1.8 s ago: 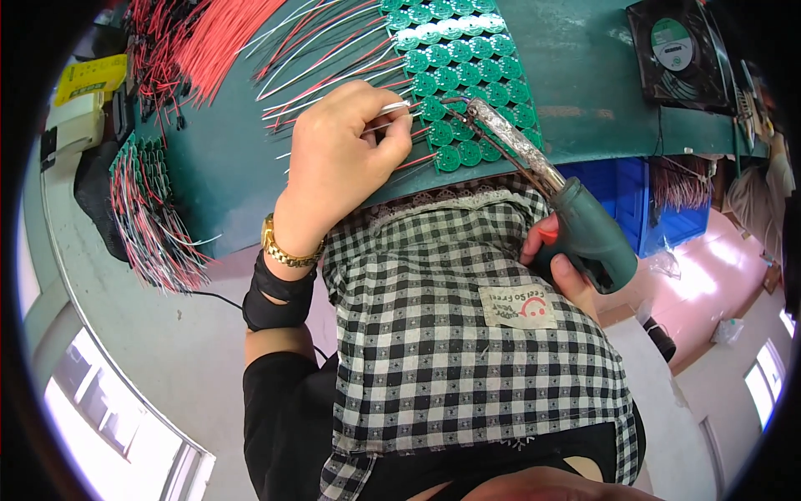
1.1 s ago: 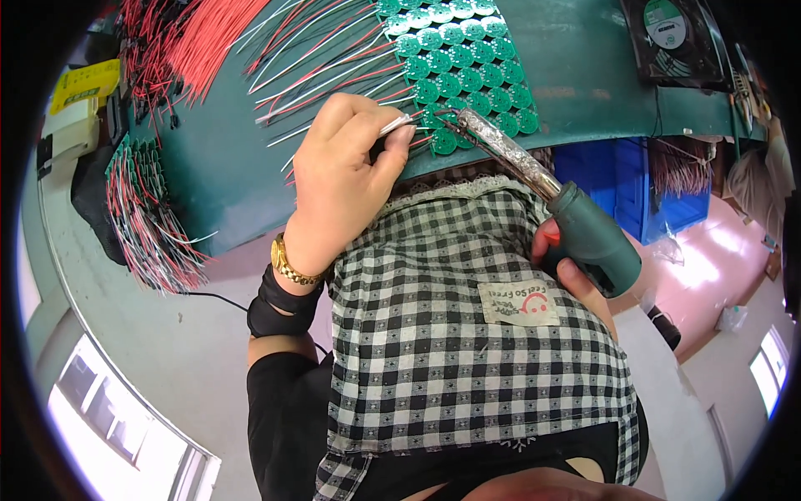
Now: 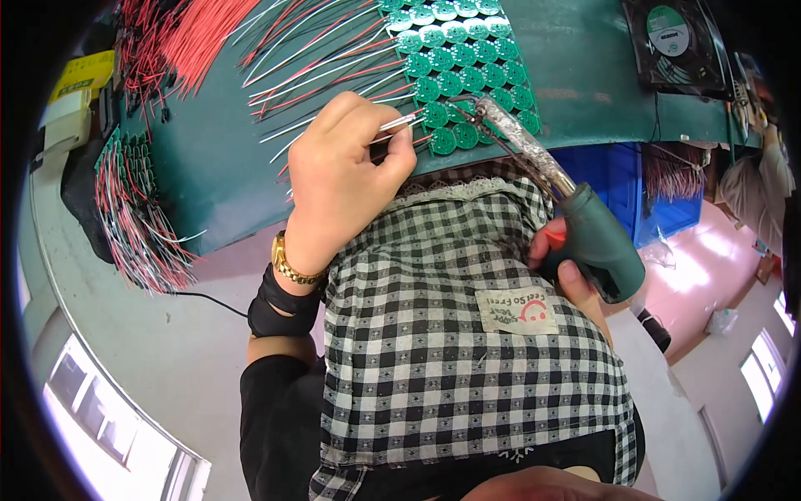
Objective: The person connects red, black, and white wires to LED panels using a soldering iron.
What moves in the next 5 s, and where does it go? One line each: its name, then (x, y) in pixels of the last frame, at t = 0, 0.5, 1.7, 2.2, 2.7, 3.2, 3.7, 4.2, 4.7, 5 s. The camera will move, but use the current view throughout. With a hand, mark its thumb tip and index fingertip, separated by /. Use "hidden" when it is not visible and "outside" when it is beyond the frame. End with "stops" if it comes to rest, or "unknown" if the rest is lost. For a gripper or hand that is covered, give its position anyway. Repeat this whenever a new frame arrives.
green soldering gun: (581, 205) (584, 207) (570, 234) (555, 229) (583, 232) (587, 230) (593, 232) (595, 245) (575, 237) (607, 236)
small bunch of white wires: (392, 124) (385, 126) (381, 163) (380, 161) (383, 161) (385, 166) (374, 138) (400, 173) (396, 178) (401, 180)
left hand: (395, 129)/(395, 127) (388, 126)/(388, 120) (391, 169)/(392, 164) (389, 166)/(388, 161) (392, 167)/(391, 163) (392, 171)/(392, 169) (378, 142)/(372, 114) (409, 170)/(407, 161) stops
right hand: (557, 268)/(542, 224) (563, 269)/(550, 222) (555, 290)/(543, 262) (541, 283)/(532, 266) (556, 290)/(543, 252) (566, 288)/(552, 236) (569, 290)/(553, 240) (577, 300)/(561, 254) (563, 292)/(549, 260) (574, 291)/(564, 235)

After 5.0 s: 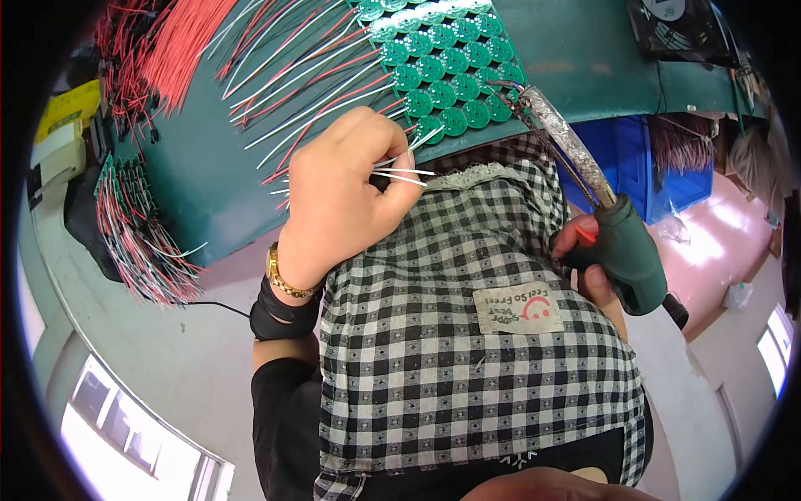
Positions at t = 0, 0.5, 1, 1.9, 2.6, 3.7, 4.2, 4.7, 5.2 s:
green soldering gun: (616, 217) (593, 207) (574, 203) (634, 171) (575, 189) (598, 189) (573, 156) (560, 155) (572, 158)
small bunch of white wires: (390, 173) (382, 147) (386, 152) (369, 91) (366, 105) (338, 47) (358, 74) (355, 81) (356, 80)
left hand: (404, 161)/(395, 153) (406, 126)/(394, 125) (405, 127)/(391, 125) (397, 104)/(380, 94) (397, 95)/(380, 95) (352, 57)/(339, 55) (384, 65)/(378, 62) stops
right hand: (583, 277)/(570, 217) (578, 266)/(562, 226) (564, 262)/(550, 224) (598, 225)/(603, 167) (553, 247)/(543, 212) (556, 217)/(549, 207) (554, 229)/(545, 175) (553, 224)/(540, 184) (549, 231)/(538, 183)

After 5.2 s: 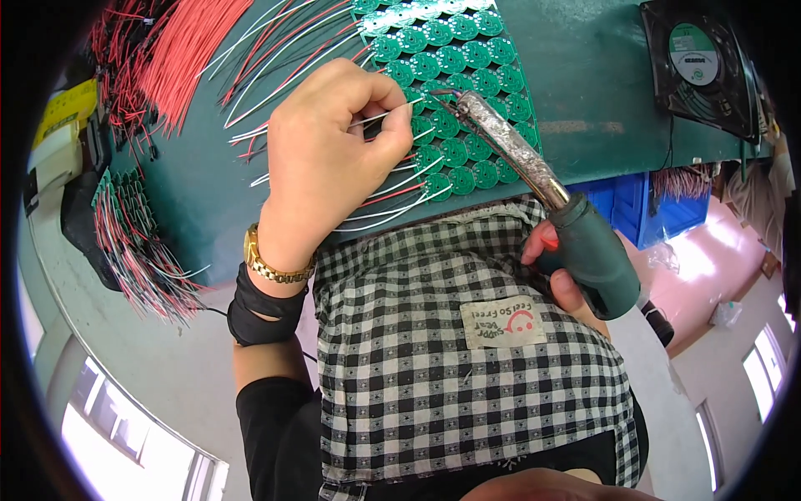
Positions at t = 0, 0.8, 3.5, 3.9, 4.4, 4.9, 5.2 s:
green soldering gun: (574, 214) (591, 214) (622, 100) (643, 23) outside (705, 66) (707, 32)
left hand: (396, 110)/(391, 107) (396, 108)/(395, 105) (566, 256)/(572, 151) outside/(140, 7) unknown
right hand: (543, 283)/(538, 234) (561, 278)/(551, 232) (600, 238)/(569, 116) (653, 71)/(575, 9) (669, 47)/(581, 2) (749, 160)/(669, 85) (734, 138)/(667, 64)

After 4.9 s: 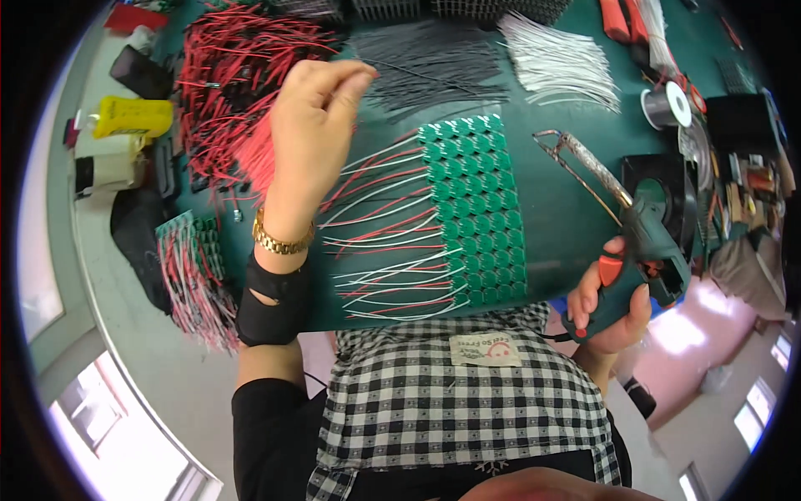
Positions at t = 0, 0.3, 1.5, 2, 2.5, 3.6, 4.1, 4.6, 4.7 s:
green soldering gun: (642, 225) (650, 204) (540, 189) (570, 184) (551, 189) (547, 195) (592, 187) (603, 187) (615, 190)
red and black connector wire: (365, 75) (407, 137) (403, 124) (397, 123) (399, 133) (405, 135) (406, 135) (400, 138) (408, 131)
left hand: (361, 75)/(365, 71) (427, 135)/(423, 127) (418, 132)/(417, 127) (420, 129)/(411, 120) (421, 131)/(419, 127) (424, 133)/(423, 132) (426, 132)/(423, 128) (422, 131)/(418, 127) (428, 128)/(426, 124)
right hand: (654, 287)/(614, 238) (630, 285)/(620, 220) (542, 257)/(527, 228) (573, 256)/(545, 209) (556, 259)/(535, 220) (534, 267)/(527, 245) (586, 260)/(557, 211) (596, 252)/(571, 207) (606, 252)/(582, 208)

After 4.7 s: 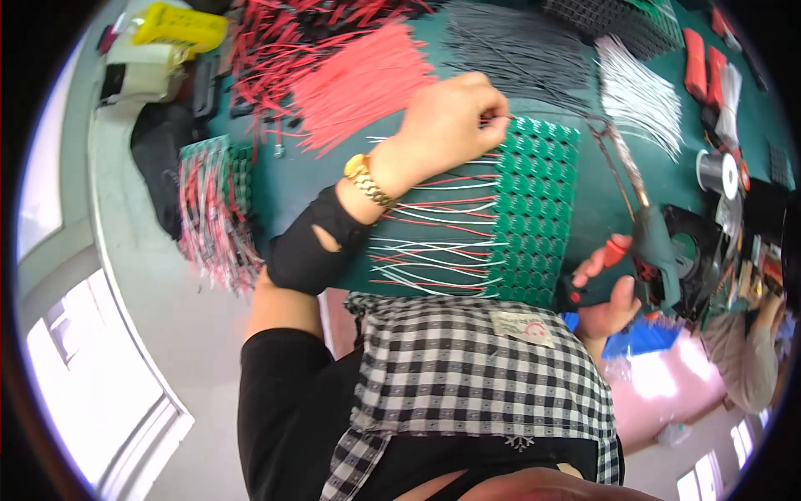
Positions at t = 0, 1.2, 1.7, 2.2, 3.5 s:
green soldering gun: (651, 228) (626, 239) (601, 222) (597, 247) (600, 245)
red and black connector wire: (487, 118) (444, 136) hidden hidden hidden
red and black connector wire: hidden outside (475, 135) (472, 142) (474, 144)
left hand: (499, 119)/(498, 114) outside (492, 136)/(490, 134) (486, 144)/(484, 143) (491, 145)/(486, 145)
right hand: (631, 280)/(617, 235) (604, 290)/(599, 241) (582, 281)/(581, 238) (573, 293)/(565, 276) (582, 303)/(571, 266)

